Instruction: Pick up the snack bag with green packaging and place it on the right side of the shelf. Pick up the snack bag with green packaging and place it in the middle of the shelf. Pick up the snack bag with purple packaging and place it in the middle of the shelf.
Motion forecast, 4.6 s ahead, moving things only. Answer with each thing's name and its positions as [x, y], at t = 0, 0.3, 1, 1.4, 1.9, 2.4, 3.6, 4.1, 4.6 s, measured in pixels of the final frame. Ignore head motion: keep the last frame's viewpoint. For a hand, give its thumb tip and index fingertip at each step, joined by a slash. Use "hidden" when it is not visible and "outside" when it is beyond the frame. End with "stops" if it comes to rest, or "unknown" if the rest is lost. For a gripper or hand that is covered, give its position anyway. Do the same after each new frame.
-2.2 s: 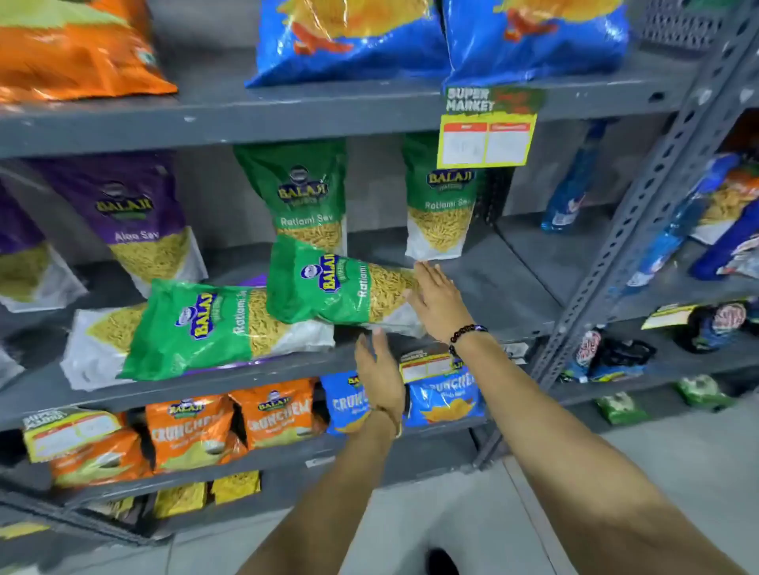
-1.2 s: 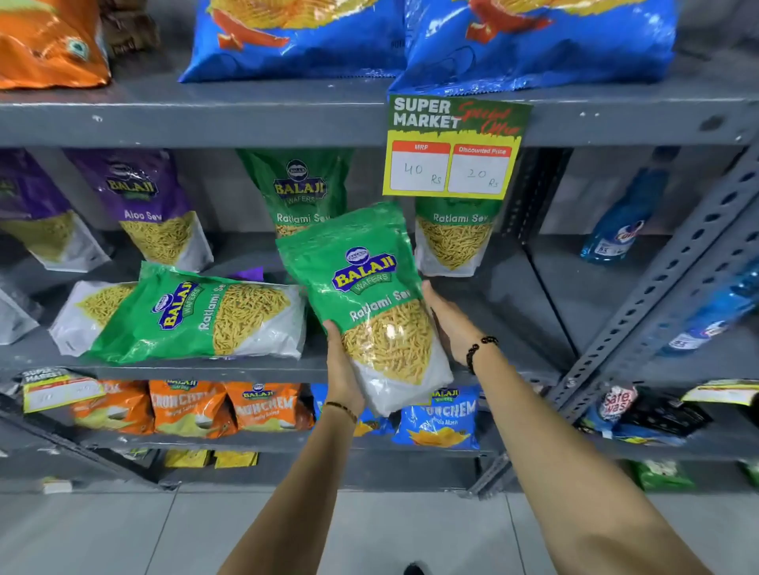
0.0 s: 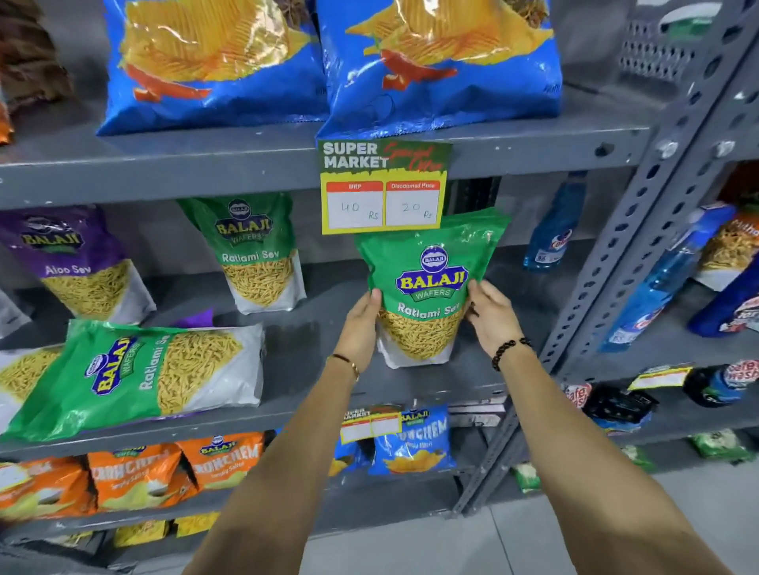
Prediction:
green Balaji Ratlami Sev bag: [142, 373] [142, 373] [142, 373] [146, 375] [152, 373] [176, 366] [257, 293] [270, 293] [264, 294]
purple Balaji Aloo Sev bag: [24, 377] [24, 377] [24, 377] [24, 377] [24, 377] [24, 377] [24, 377] [24, 377] outside
left hand: [380, 296]/[397, 293] [378, 292]/[389, 288] [227, 397]/[253, 406] [150, 393]/[193, 399] [157, 391]/[192, 386] [140, 391]/[198, 378] [218, 315]/[236, 310] [200, 331]/[206, 316] [61, 344]/[71, 348]
right hand: [468, 285]/[457, 280] [464, 277]/[453, 269] [363, 355]/[362, 355] [213, 332]/[239, 315] [200, 333]/[230, 347] [227, 382]/[250, 377] [311, 307]/[303, 299] [319, 314]/[326, 310] [180, 407]/[199, 411]

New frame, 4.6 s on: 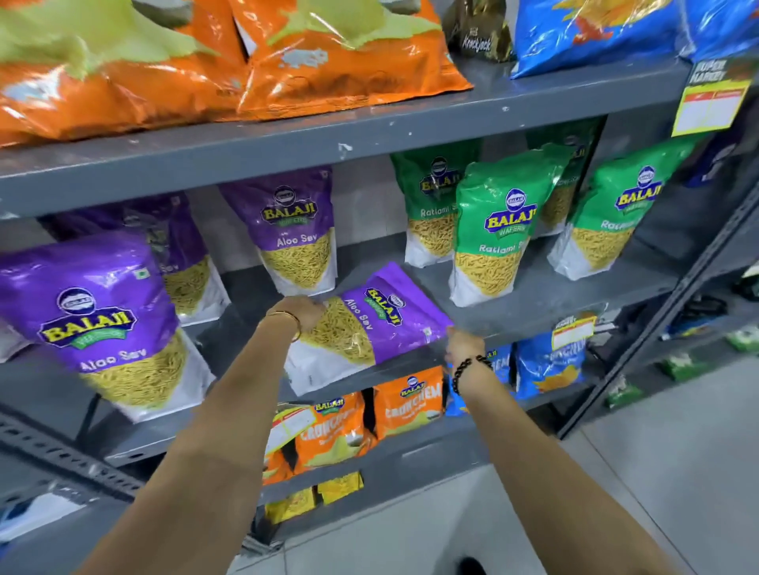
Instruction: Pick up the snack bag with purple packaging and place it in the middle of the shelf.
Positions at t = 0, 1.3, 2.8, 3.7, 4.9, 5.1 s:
purple Balaji Aloo Sev bag: [362, 328] [316, 340] [296, 279] [297, 283] [304, 283] [304, 283]
left hand: [326, 298]/[313, 308] [319, 361]/[332, 327] [309, 355]/[286, 343] [308, 355]/[286, 347] [208, 384]/[120, 411] [207, 386]/[117, 413]
right hand: [450, 330]/[449, 338] [437, 327]/[403, 301] [337, 348]/[345, 319] [340, 347]/[352, 325] [334, 352]/[347, 323] [334, 351]/[346, 323]

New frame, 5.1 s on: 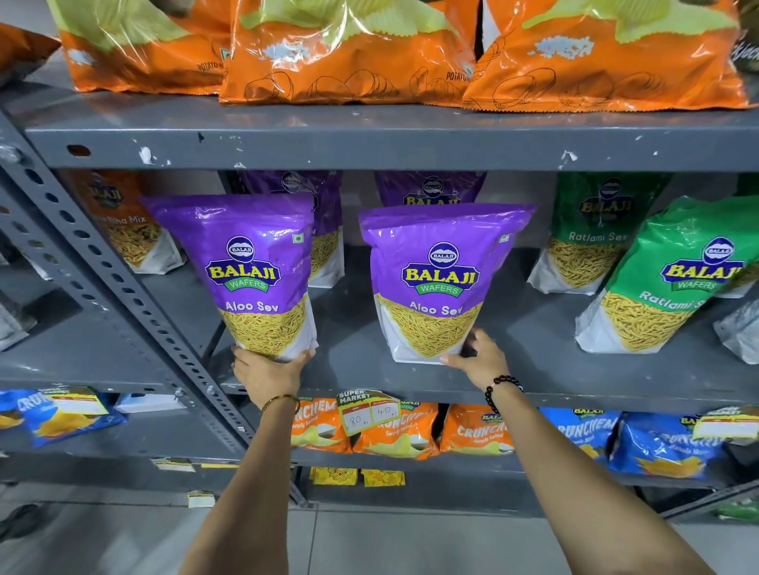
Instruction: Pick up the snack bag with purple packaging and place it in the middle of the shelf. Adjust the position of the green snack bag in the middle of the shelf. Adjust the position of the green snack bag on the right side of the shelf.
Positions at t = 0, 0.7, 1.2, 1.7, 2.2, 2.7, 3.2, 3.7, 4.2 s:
green Balaji Ratlami Sev bag: [672, 279] [672, 279] [672, 279] [672, 279] [667, 275] [647, 282] [658, 287] stops
left hand: [313, 350]/[238, 348] [316, 353]/[238, 351] [371, 387]/[309, 373] [582, 373]/[548, 347] [613, 343]/[581, 324] [584, 347]/[560, 335] [594, 354]/[566, 337] [593, 355]/[566, 338] [611, 393]/[563, 367]
right hand: [439, 357]/[456, 331] [433, 357]/[457, 331] [488, 394]/[523, 353] [658, 376]/[695, 359] [642, 350]/[649, 325] [626, 354]/[632, 336] [634, 366]/[637, 346] [634, 366]/[637, 346] [708, 393]/[725, 364]

